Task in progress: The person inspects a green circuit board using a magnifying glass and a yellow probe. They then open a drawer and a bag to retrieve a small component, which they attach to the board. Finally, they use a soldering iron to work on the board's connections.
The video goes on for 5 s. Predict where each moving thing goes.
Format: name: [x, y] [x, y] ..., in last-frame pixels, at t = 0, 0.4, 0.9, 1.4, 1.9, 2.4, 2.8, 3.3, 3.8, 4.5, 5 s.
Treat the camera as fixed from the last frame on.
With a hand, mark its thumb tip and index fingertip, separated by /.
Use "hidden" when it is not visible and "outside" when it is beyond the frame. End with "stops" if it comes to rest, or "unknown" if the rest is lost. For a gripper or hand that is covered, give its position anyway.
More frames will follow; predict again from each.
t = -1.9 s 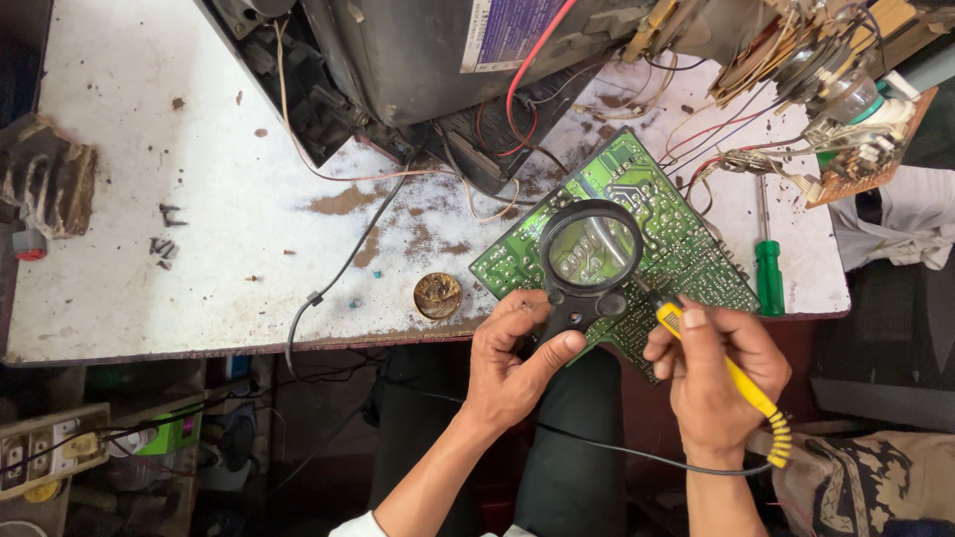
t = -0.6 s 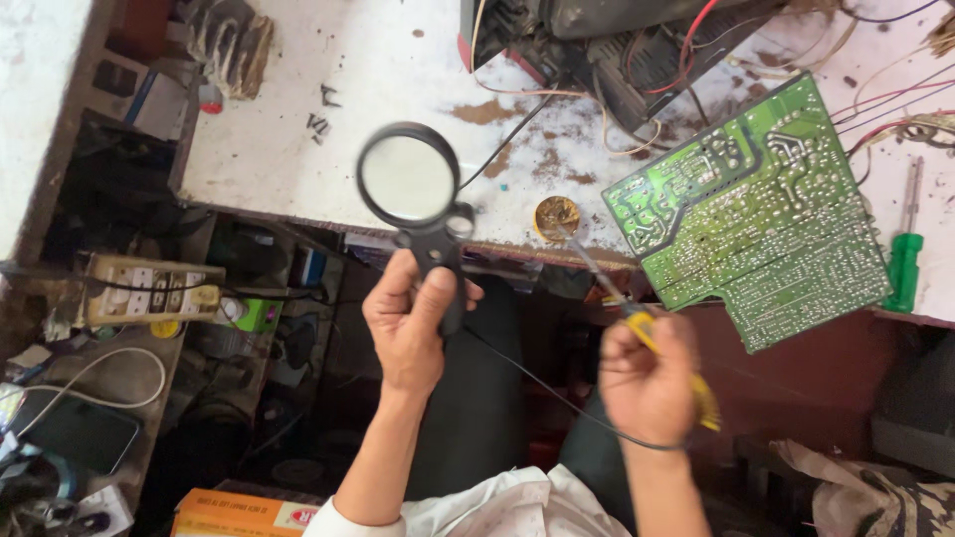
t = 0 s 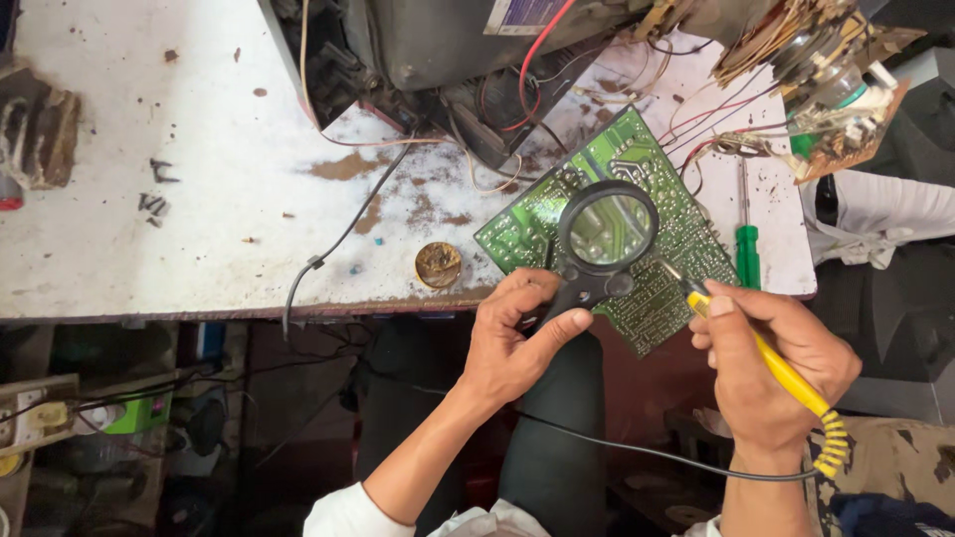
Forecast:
black magnifying glass: [594, 265] [591, 264] [585, 260] [586, 260] [586, 262] [312, 268] [265, 301] [310, 298] [584, 258] [592, 257] [593, 258]
yellow soldering iron: [731, 328] [716, 310] [709, 302] [710, 304] [703, 311] [555, 350] [555, 341] [567, 338] [755, 335] [705, 315] [704, 312]
left hand: [582, 321]/[567, 307] [581, 318]/[561, 303] [577, 316]/[563, 296] [577, 316]/[563, 298] [578, 318]/[564, 298] [347, 319]/[357, 300] [297, 345]/[310, 322] [343, 346]/[351, 323] [574, 313]/[559, 297] [582, 311]/[561, 299] [585, 313]/[566, 296]
right hand: [722, 296]/[719, 281] [695, 276]/[694, 259] [685, 270]/[683, 253] [688, 270]/[686, 256] [692, 274]/[685, 267] [575, 339]/[554, 353] [576, 338]/[562, 331] [544, 318]/[542, 309] [750, 296]/[745, 292] [685, 286]/[689, 269] [689, 283]/[691, 272]

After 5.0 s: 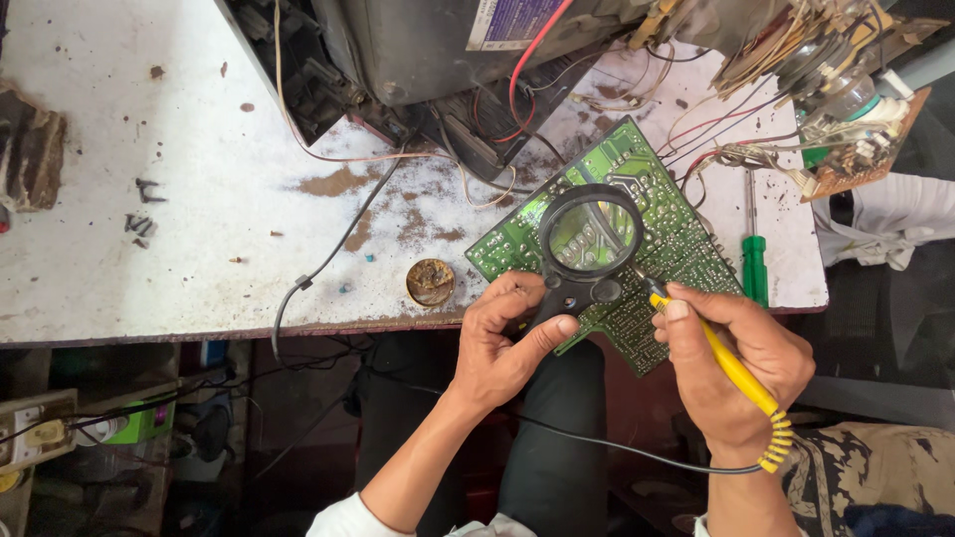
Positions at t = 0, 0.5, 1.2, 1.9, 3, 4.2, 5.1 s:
black magnifying glass: [580, 272] [551, 278] [65, 491] outside [198, 162] [214, 212] hidden
yellow soldering iron: [694, 328] [687, 345] [455, 377] outside [50, 266] outside outside
left hand: [572, 329]/[554, 311] [540, 336]/[522, 321] [93, 528]/[113, 495] outside [216, 180]/[229, 218] outside [426, 348]/[430, 339]
right hand: [678, 299]/[679, 287] [690, 322]/[678, 319] [478, 371]/[454, 362] outside [477, 348]/[477, 335] [435, 279]/[437, 262] [456, 359]/[455, 342]

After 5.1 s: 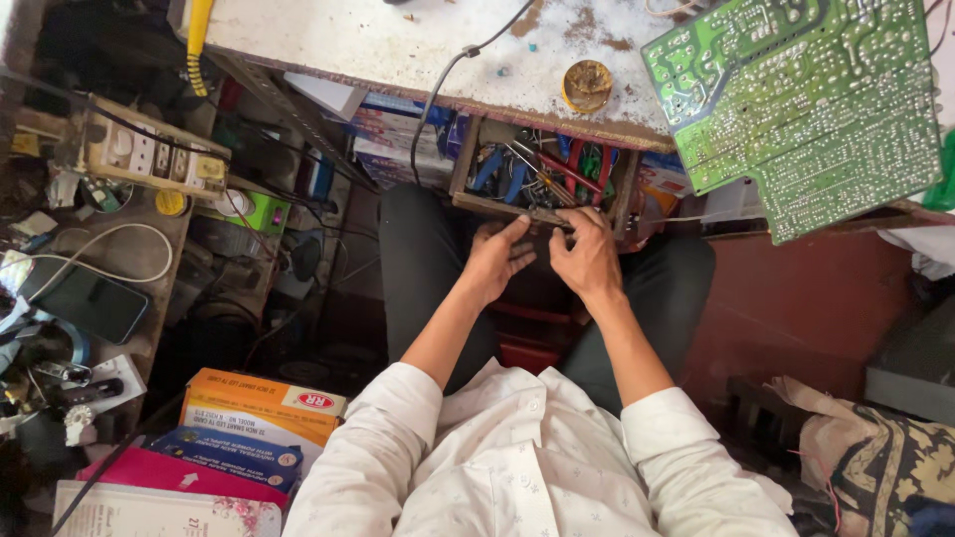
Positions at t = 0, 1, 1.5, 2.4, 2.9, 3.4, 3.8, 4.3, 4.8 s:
wooden tool drawer: [542, 176] [542, 195] [536, 212] [536, 203] stops
red-handled brush: [549, 161] [549, 161] [549, 161] [541, 205] [612, 199] [610, 205] [540, 198] [584, 204] [540, 196]
left hand: [522, 220]/[521, 220] [509, 246]/[513, 246] [501, 284]/[507, 280] [505, 298]/[510, 285] stops
right hand: [555, 229]/[559, 215] [624, 240]/[629, 234] [600, 267]/[609, 260] [578, 220]/[580, 212] [622, 203]/[624, 199] [608, 209]/[627, 198] [548, 223]/[572, 205] [583, 216]/[609, 205] [547, 231]/[578, 197]

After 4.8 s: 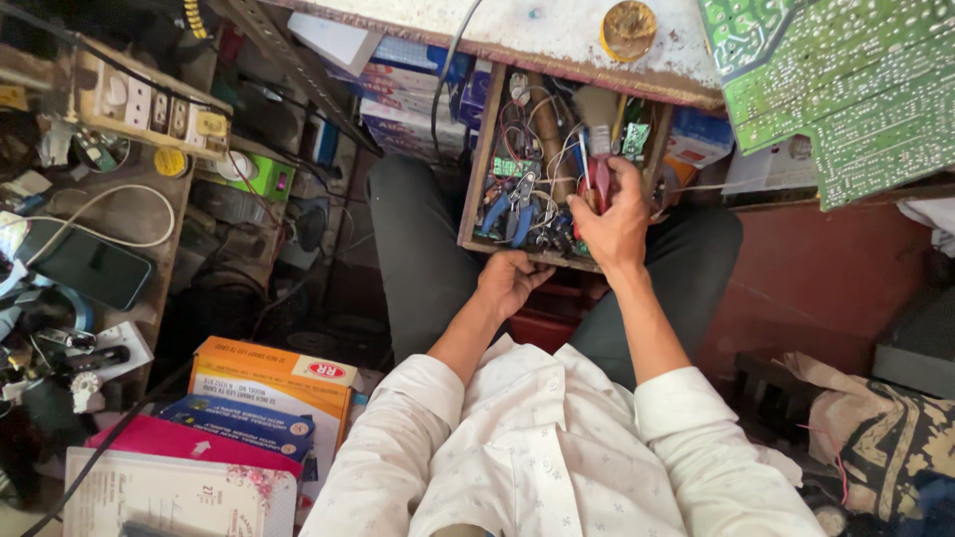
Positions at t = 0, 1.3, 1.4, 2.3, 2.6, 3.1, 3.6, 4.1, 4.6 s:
wooden tool drawer: [564, 164] [533, 158] [477, 130] hidden hidden hidden hidden hidden hidden
blue zippered bag: hidden hidden hidden hidden hidden outside [682, 356] [685, 325] [683, 351]
left hand: [528, 268]/[536, 253] [477, 164]/[499, 149] [398, 119]/[423, 98] [468, 169]/[478, 173] [499, 208]/[500, 206] [659, 304]/[655, 285] [493, 232]/[511, 201] [552, 316]/[586, 271] [556, 391]/[601, 293]
right hand: [574, 197]/[610, 160] [834, 266]/[847, 258] [914, 236]/[932, 233] [874, 188]/[898, 196] [925, 204]/[950, 204] outside [911, 438]/[948, 443] [796, 441]/[788, 402] [673, 358]/[694, 280]

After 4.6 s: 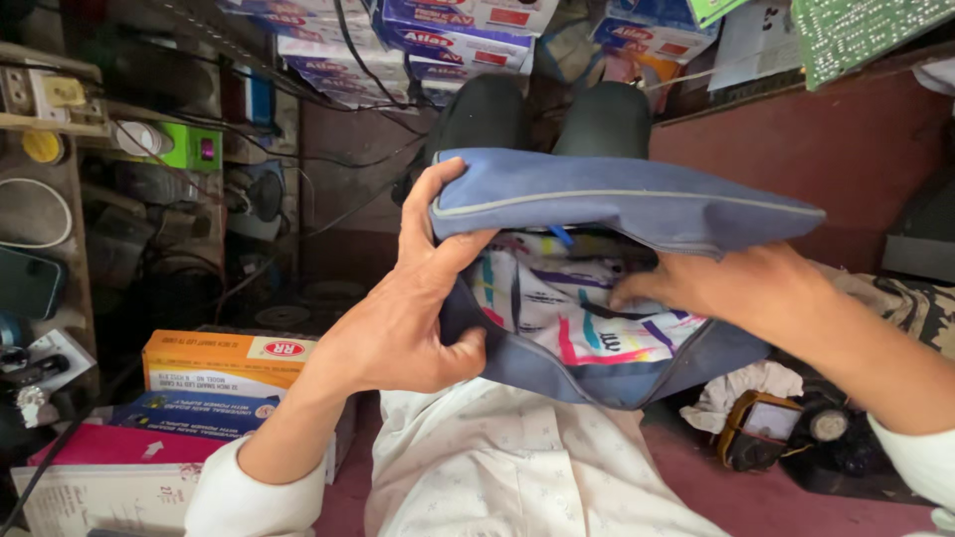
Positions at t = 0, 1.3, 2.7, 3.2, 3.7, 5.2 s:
blue zippered bag: [612, 276] [608, 285] [791, 230] hidden hidden hidden
left hand: [470, 338]/[503, 222] [488, 337]/[519, 213] [722, 189]/[729, 158] [621, 214]/[634, 168] [556, 178]/[550, 158] outside
right hand: [612, 285]/[625, 193] [578, 239]/[572, 223] [847, 316]/outside outside unknown

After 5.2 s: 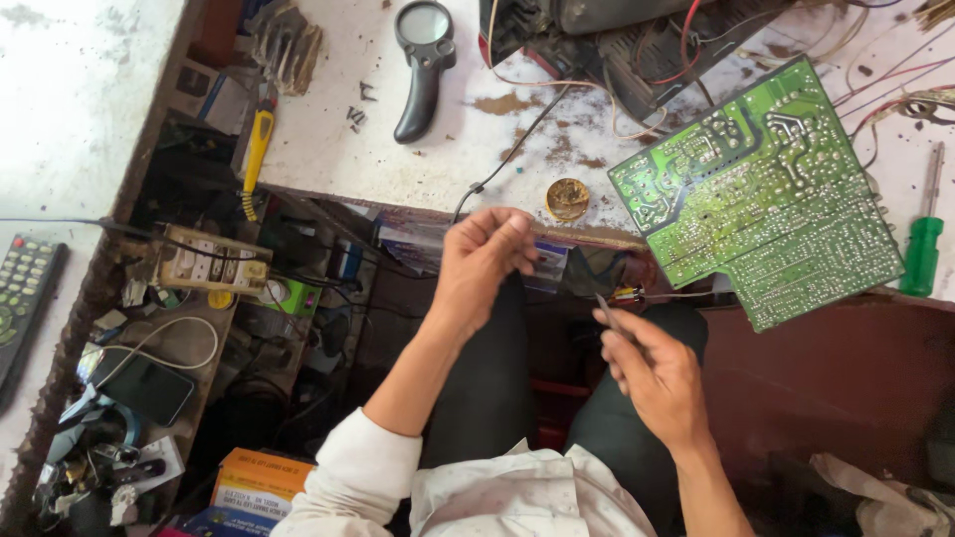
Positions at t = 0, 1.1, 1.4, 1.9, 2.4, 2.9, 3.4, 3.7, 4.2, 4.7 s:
thin metal tweezers: [615, 321] [573, 266] [604, 250] [544, 285] [643, 260] [551, 270] [543, 270] [551, 278] [551, 264] [531, 290]
left hand: [519, 218]/[530, 222] [530, 273]/[533, 279] [504, 270]/[510, 278] [527, 280]/[532, 292] [496, 285]/[495, 299] [515, 273]/[516, 279] [536, 284]/[529, 275] [532, 289]/[519, 283] [507, 271]/[513, 279] [519, 288]/[521, 304]
right hand: [614, 337]/[603, 314] [593, 269]/[592, 268] [615, 267]/[603, 272] [554, 291]/[555, 287] [657, 247]/[641, 263] [558, 286]/[549, 290] [552, 285]/[544, 292] [583, 273]/[576, 280] [558, 276]/[558, 274] [538, 295]/[543, 290]

